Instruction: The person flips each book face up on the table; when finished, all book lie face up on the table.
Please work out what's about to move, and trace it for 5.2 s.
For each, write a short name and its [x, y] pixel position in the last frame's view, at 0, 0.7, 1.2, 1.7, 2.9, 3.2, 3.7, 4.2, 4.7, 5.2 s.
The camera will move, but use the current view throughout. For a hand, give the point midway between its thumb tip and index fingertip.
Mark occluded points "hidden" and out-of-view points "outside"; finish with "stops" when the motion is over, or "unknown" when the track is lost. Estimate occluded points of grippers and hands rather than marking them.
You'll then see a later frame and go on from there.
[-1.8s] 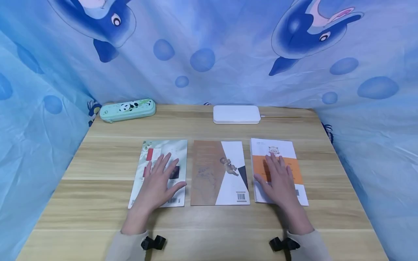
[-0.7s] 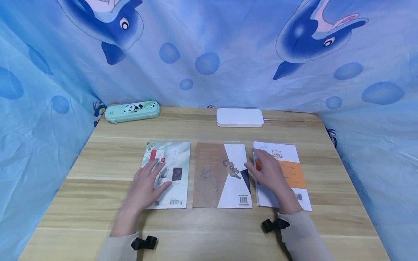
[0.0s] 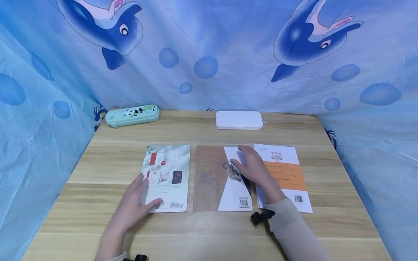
white magazine with dark cover picture and pale green back: [165, 177] [165, 177] [165, 177] [165, 177] [165, 175] [163, 172] [158, 165] [154, 162] [154, 159] [163, 162]
left hand: [150, 190] [150, 196] [153, 192] [146, 196] [143, 201] [140, 203] [126, 196] [127, 195] [132, 195] [139, 197]
right hand: [231, 154] [210, 150] [200, 147] [189, 148] [185, 143] [185, 142] [181, 134] [182, 124] [185, 119] [189, 122]

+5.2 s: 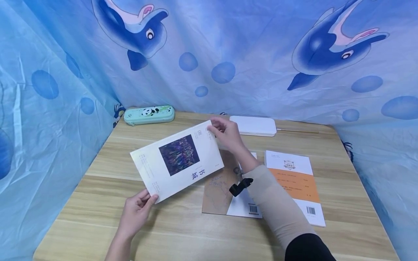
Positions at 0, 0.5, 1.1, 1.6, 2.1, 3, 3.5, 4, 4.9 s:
white magazine with dark cover picture and pale green back: [179, 159] [180, 166] [182, 173] [182, 173] [182, 173] [179, 176] [178, 177] [177, 176] [175, 174]
left hand: [153, 193] [152, 194] [152, 197] [147, 175] [152, 167] [150, 184] [152, 196] [155, 197] [161, 181]
right hand: [205, 123] [201, 133] [197, 147] [207, 157] [212, 166] [203, 161] [202, 156] [197, 151] [211, 146]

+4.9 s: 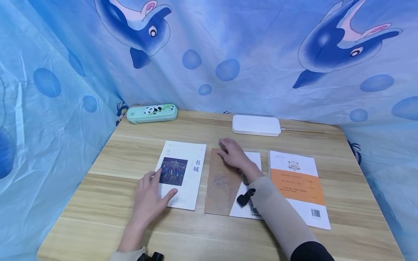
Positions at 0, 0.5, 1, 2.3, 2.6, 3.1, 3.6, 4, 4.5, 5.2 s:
brown and white Da Vinci book: [234, 182] [234, 182] [234, 182] [237, 182] [237, 182] [241, 177] [241, 170] [242, 162] [239, 154] [235, 160]
left hand: [163, 181] [189, 182] [203, 187] [212, 201] [212, 201] [215, 195] [208, 187] [203, 181] [203, 180] [203, 187]
right hand: [214, 145] [226, 147] [240, 151] [258, 156] [258, 159] [263, 156] [270, 151] [273, 143] [274, 134] [266, 134]

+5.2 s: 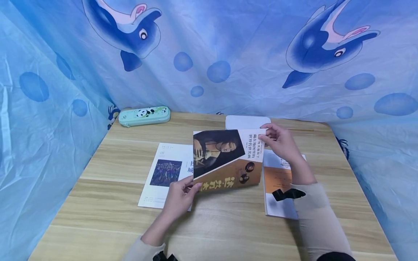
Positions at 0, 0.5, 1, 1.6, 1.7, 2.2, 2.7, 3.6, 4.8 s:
brown and white Da Vinci book: [229, 159] [225, 168] [222, 177] [223, 178] [223, 178] [222, 178] [220, 176] [222, 175] [232, 176]
left hand: [197, 187] [197, 192] [191, 185] [187, 173] [187, 171] [186, 165] [188, 167] [195, 185] [203, 199]
right hand: [257, 133] [246, 138] [236, 146] [246, 159] [247, 162] [249, 178] [247, 180] [243, 158] [242, 154]

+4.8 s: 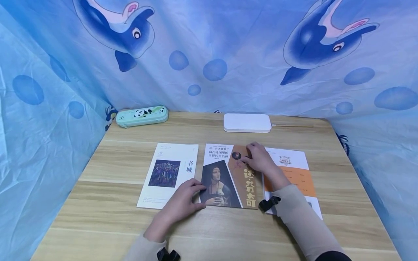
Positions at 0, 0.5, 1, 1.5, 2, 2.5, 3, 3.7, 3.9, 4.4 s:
left hand: [202, 199] [205, 195] [215, 188] [230, 190] [242, 192] [254, 197] [256, 199] [269, 205] [270, 209] [267, 208]
right hand: [241, 153] [242, 155] [257, 148] [267, 154] [277, 154] [291, 154] [302, 157] [305, 156] [305, 157] [305, 162]

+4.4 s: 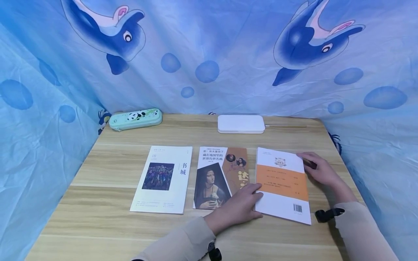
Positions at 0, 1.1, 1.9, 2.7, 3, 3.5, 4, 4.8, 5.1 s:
orange and white illustrated book: [282, 183] [292, 180] [287, 164] [277, 158] [273, 162] [271, 173] [267, 177] stops
left hand: [260, 208] [264, 203] [251, 180] [243, 176] [242, 179] [242, 195] [236, 194] [232, 163] [238, 160]
right hand: [298, 161] [314, 160] [317, 146] [313, 138] [305, 140] [293, 149] [284, 157] [297, 174] [299, 180]

